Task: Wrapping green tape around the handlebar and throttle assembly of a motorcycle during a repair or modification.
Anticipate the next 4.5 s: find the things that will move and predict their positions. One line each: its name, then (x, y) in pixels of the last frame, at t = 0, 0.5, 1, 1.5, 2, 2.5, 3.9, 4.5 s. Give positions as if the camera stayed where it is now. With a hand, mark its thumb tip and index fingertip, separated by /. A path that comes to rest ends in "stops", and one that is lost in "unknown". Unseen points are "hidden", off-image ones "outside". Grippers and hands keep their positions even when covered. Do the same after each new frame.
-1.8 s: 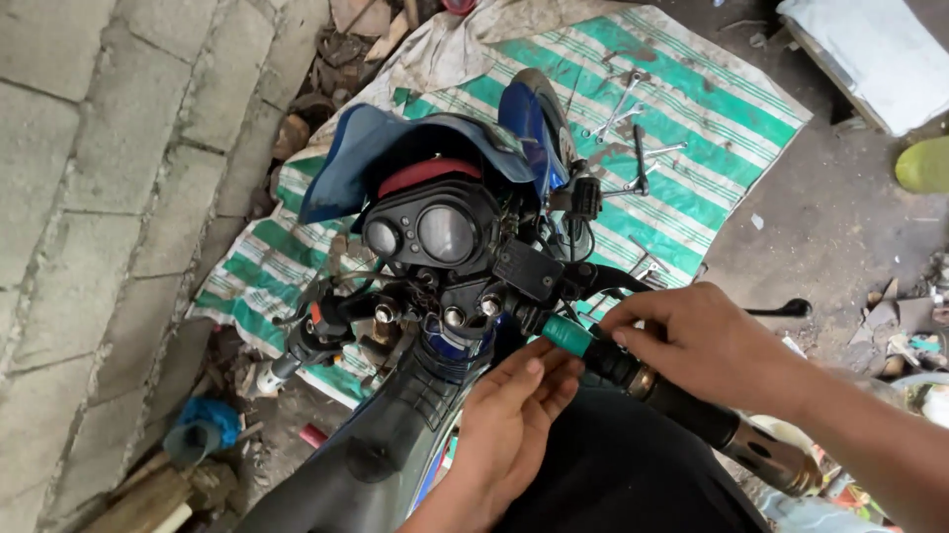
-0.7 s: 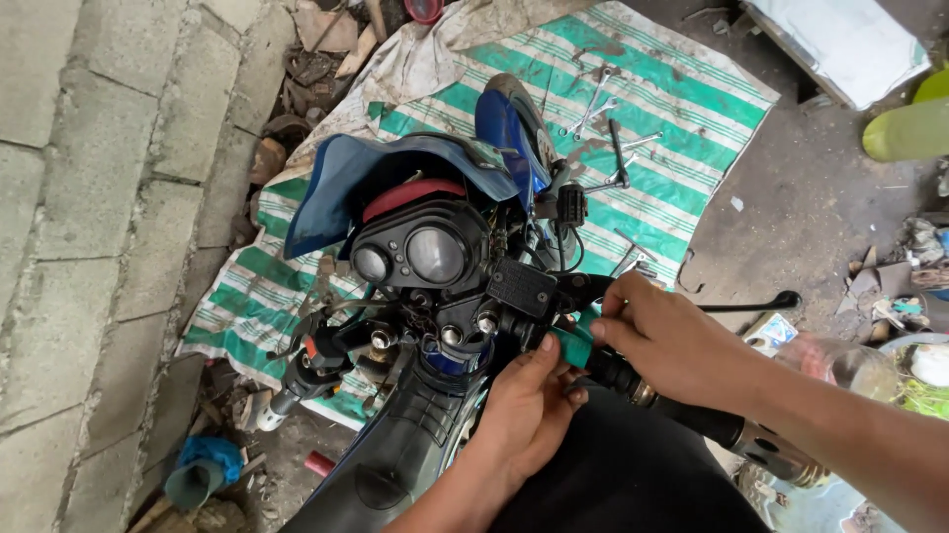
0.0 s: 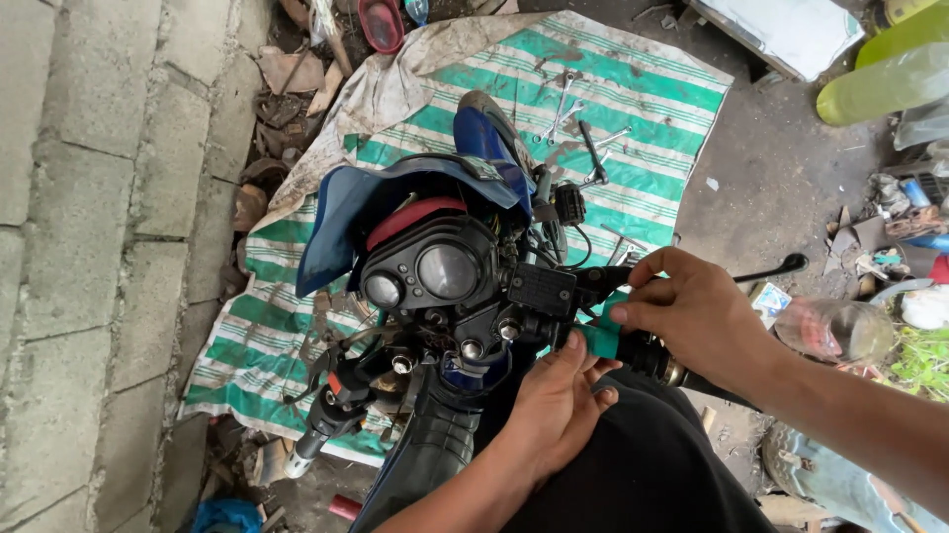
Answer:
strip of green tape: (601, 336) (599, 333) (593, 340) (592, 348) (586, 336) stops
left hand: (573, 332)/(594, 342) (574, 326)/(588, 334) (591, 384)/(573, 316) (601, 384)/(608, 380) (596, 403)/(609, 398) (594, 388)/(581, 401) (567, 398)/(572, 374) (583, 362)/(590, 337)
right hand: (612, 311)/(633, 298) (612, 327)/(636, 302) (614, 357)/(635, 330) (624, 377)/(611, 364) (596, 354)/(583, 360) (594, 354)/(582, 368) outside/(755, 506) (865, 377)/(813, 321)

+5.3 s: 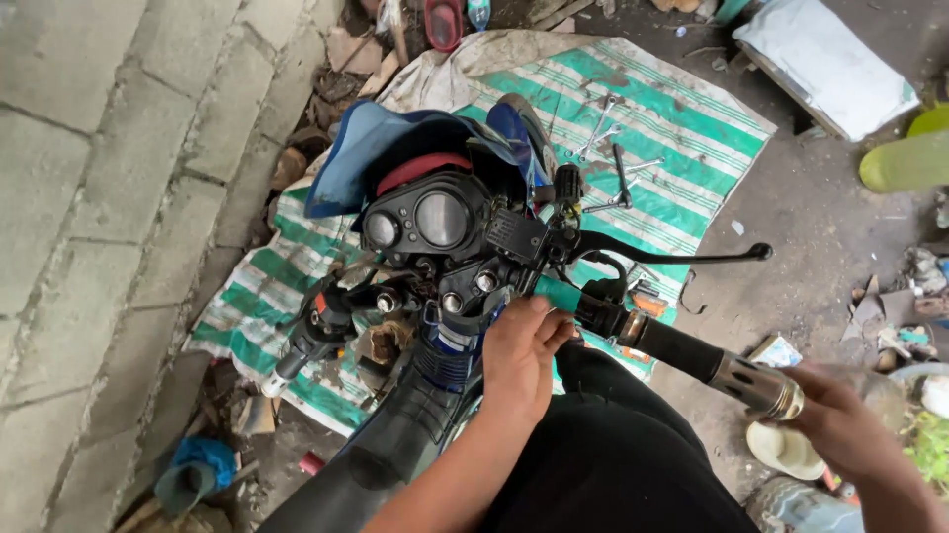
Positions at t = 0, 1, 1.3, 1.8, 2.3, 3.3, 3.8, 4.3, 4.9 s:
left hand: (539, 305)/(536, 321) (545, 505)/(527, 529) unknown

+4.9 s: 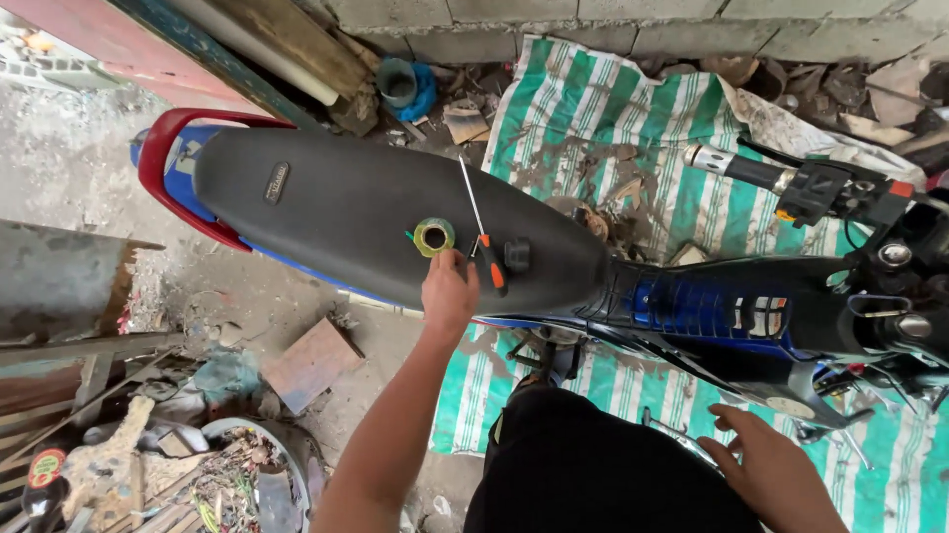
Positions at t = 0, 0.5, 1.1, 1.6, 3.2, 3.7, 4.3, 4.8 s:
left hand: (470, 265)/(462, 261) (577, 345)/(591, 330) outside outside outside unknown
right hand: (706, 437)/(711, 410) (699, 436)/(699, 446) outside outside outside outside outside outside

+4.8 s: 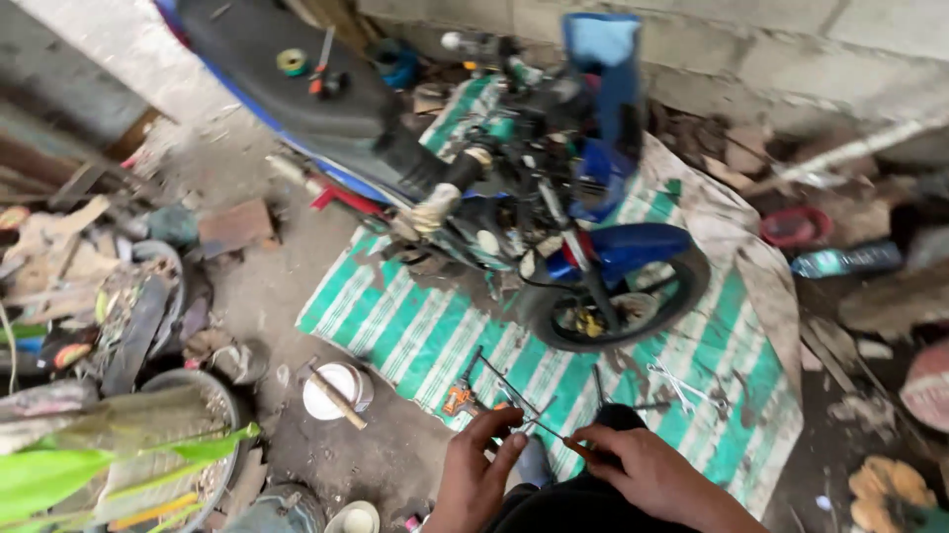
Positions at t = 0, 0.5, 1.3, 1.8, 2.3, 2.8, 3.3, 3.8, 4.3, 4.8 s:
small yellow-handled blade tool: (564, 440) (536, 333) (529, 323) (453, 347) (352, 294) (376, 243) (381, 224) (387, 206) (391, 190) (396, 197)
left hand: (524, 430)/(525, 418) (337, 362)/(356, 364) (419, 216)/(431, 235) (415, 232)/(437, 242) (438, 250)/(430, 260) (418, 213)/(413, 231) (410, 236)/(413, 246) (410, 230)/(404, 244) (410, 223)/(403, 232) (407, 222)/(401, 219)
right hand: (588, 465)/(566, 441) (548, 336)/(535, 371) (525, 344)/(519, 345) (458, 367)/(463, 367) (359, 336)/(391, 336) (382, 286)/(414, 281) (383, 257)/(409, 223) (385, 251)/(406, 217) (387, 261)/(415, 229) (390, 285)/(413, 233)

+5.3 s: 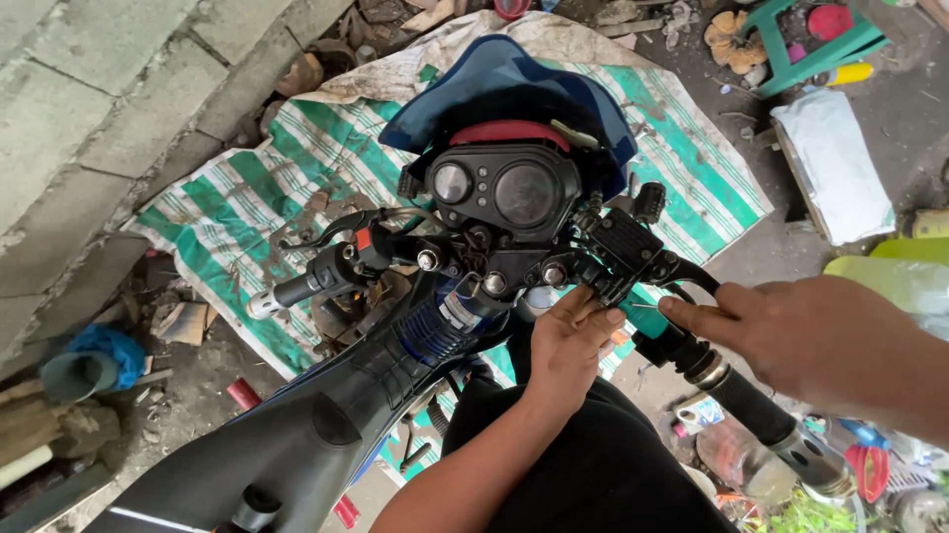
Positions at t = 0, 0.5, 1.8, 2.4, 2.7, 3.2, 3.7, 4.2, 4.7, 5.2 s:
small yellow-handled blade tool: (648, 306) (707, 301) (655, 310) (650, 313) (643, 311) (655, 300) (650, 299) stops
left hand: (618, 314)/(591, 315) (628, 296)/(594, 325) (597, 314)/(587, 275) (643, 319)/(643, 244) stops
right hand: (761, 345)/(666, 300) (774, 351)/(733, 294) (707, 369)/(673, 316) (708, 378)/(666, 316) (710, 373)/(663, 311) (706, 348)/(671, 304) (705, 346)/(666, 302) stops

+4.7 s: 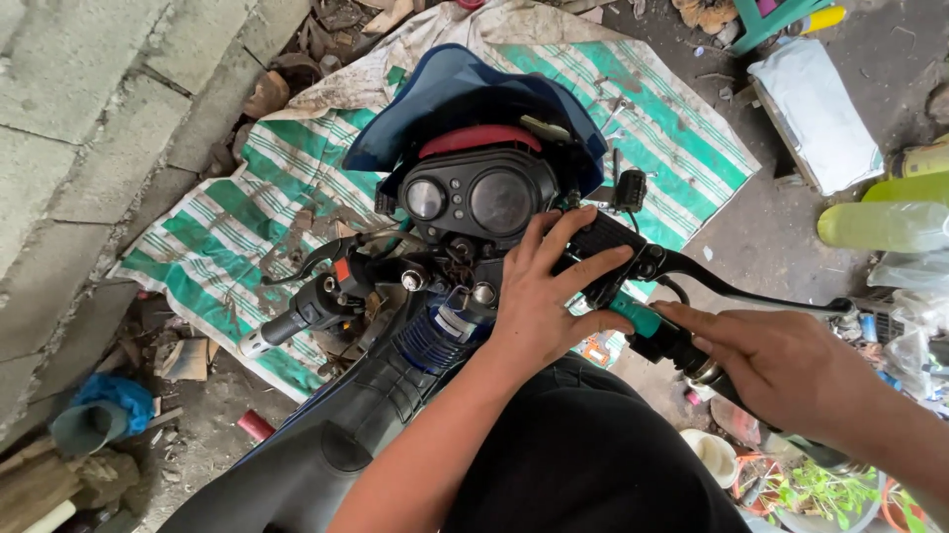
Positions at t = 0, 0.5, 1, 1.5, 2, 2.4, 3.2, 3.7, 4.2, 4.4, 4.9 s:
small yellow-handled blade tool: (647, 306) (640, 304) (637, 305) (630, 305) (640, 298) (636, 299) (629, 301) (655, 305) (635, 300) (633, 303) (707, 293)
left hand: (637, 322)/(627, 252) (635, 322)/(625, 250) (634, 321)/(625, 251) (636, 321)/(627, 250) (634, 320)/(625, 252) (632, 321)/(624, 251) (633, 319)/(624, 250) (622, 308)/(627, 249) (619, 306)/(625, 252) (619, 309)/(625, 253) (616, 315)/(620, 251)
right hand: (705, 348)/(662, 302) (701, 342)/(655, 300) (697, 341)/(650, 300) (686, 335)/(633, 299) (697, 340)/(652, 298) (694, 341)/(651, 298) (692, 336)/(636, 296) (711, 338)/(667, 300) (707, 335)/(655, 295) (693, 344)/(646, 301) (771, 338)/(724, 282)

